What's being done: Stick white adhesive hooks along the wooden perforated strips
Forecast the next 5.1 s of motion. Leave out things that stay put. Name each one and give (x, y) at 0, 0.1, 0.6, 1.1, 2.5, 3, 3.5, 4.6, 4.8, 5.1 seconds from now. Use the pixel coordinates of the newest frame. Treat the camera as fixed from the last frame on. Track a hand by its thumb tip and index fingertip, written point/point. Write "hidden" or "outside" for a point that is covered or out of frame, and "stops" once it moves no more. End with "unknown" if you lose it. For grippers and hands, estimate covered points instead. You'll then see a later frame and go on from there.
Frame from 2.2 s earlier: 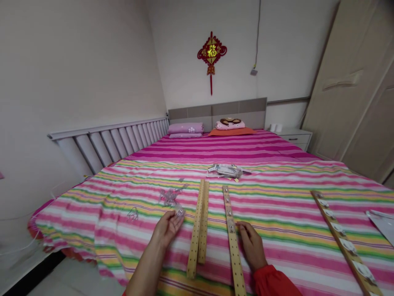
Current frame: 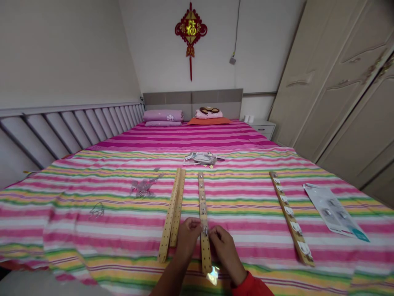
clear adhesive hook: hidden hidden hidden hidden hidden (147, 196) (158, 194) (200, 252) (198, 260) (208, 265)
left hand: (205, 224)/(201, 222) (204, 224)/(202, 222) (204, 222)/(202, 221) (203, 223)/(203, 221) (149, 204)/(150, 198) (149, 199)/(150, 202) (151, 193)/(153, 196) (195, 248)/(195, 253) (192, 247)/(196, 250) (201, 255)/(199, 253)
right hand: (210, 230)/(213, 239) (210, 229)/(213, 237) (209, 224)/(210, 232) (209, 224)/(208, 232) (211, 227)/(215, 237) (211, 226)/(216, 237) (211, 226)/(215, 237) (211, 266)/(203, 261) (213, 264)/(207, 263) (215, 264)/(212, 267)

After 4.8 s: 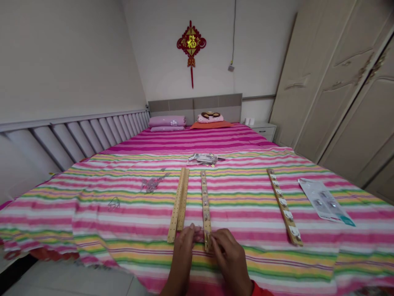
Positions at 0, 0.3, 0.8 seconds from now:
clear adhesive hook: (201, 235) (209, 241) (208, 237)
left hand: (196, 225)/(199, 230) (204, 233)/(202, 234) (207, 231)/(204, 235)

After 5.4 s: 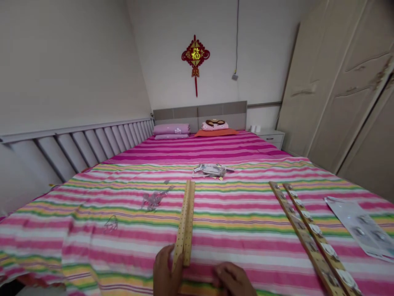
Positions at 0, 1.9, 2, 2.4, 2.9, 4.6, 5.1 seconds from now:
clear adhesive hook: hidden (178, 184) (181, 185) (198, 208) (213, 210) (213, 186) (213, 188)
wooden perforated strip: (190, 221) (215, 213) (215, 216) stops
wooden perforated strip: (183, 223) (186, 196) stops
left hand: (179, 254)/(175, 247) (175, 183)/(177, 184) (178, 186)/(179, 186) (197, 212)/(198, 211) (210, 217)/(211, 220) unknown
right hand: (208, 261)/(209, 274) (217, 216)/(218, 227) (216, 214)/(217, 224) (209, 216)/(210, 209) (217, 209)/(216, 213) (216, 185)/(217, 187) (216, 186)/(217, 188)

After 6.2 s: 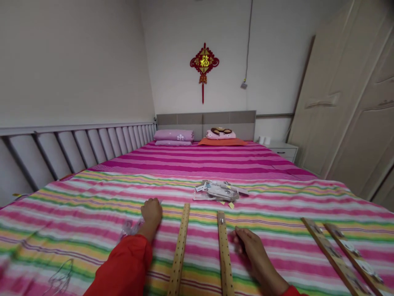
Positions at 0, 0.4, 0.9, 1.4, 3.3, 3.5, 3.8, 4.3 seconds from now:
clear adhesive hook: (159, 202) (171, 197) (212, 273) outside (222, 239) (224, 239) stops
left hand: (158, 204)/(158, 204) (168, 197)/(167, 202) (200, 268)/(200, 272) outside (220, 235)/(218, 236) (220, 236)/(217, 236) (220, 239)/(217, 237) (191, 232)/(192, 227)
right hand: (234, 226)/(235, 236) (232, 234)/(235, 250) (236, 263)/(233, 264) outside (229, 237)/(229, 241) (228, 236)/(229, 241) (226, 238)/(229, 243) (237, 255)/(240, 263)

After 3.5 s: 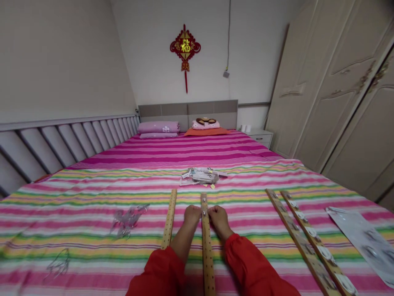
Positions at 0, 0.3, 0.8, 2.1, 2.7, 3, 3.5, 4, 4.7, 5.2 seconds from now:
clear adhesive hook: hidden hidden hidden hidden (194, 267) outside outside outside (207, 271) (210, 259)
left hand: (203, 211)/(200, 211) (203, 214)/(200, 212) (177, 211)/(178, 207) unknown
right hand: (209, 210)/(209, 213) (207, 211)/(209, 214) (214, 221)/(216, 226) (213, 244)/(213, 249) (200, 264)/(197, 259) outside/(185, 273) outside/(189, 269) outside (220, 274)/(221, 285) (215, 253)/(214, 256)

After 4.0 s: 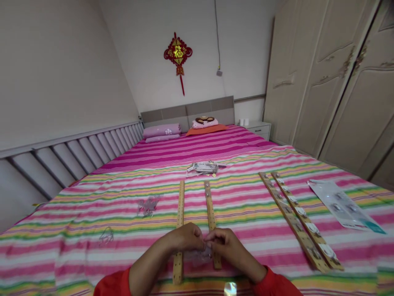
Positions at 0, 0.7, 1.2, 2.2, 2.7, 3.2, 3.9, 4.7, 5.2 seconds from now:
clear adhesive hook: (206, 246) (210, 222) (212, 217) (210, 205) stops
clear adhesive hook: hidden hidden hidden hidden hidden hidden hidden (187, 206) (202, 222)
left hand: (202, 247)/(198, 248) (205, 220)/(204, 222) (212, 216)/(208, 219) (208, 205)/(205, 206) (208, 208)/(205, 207) unknown
right hand: (205, 242)/(206, 244) (218, 222)/(220, 230) (215, 212)/(215, 217) (213, 202)/(214, 207) (213, 203)/(214, 207) (219, 208)/(219, 211) (220, 213)/(222, 216) (205, 219)/(207, 222) (207, 223)/(206, 227)

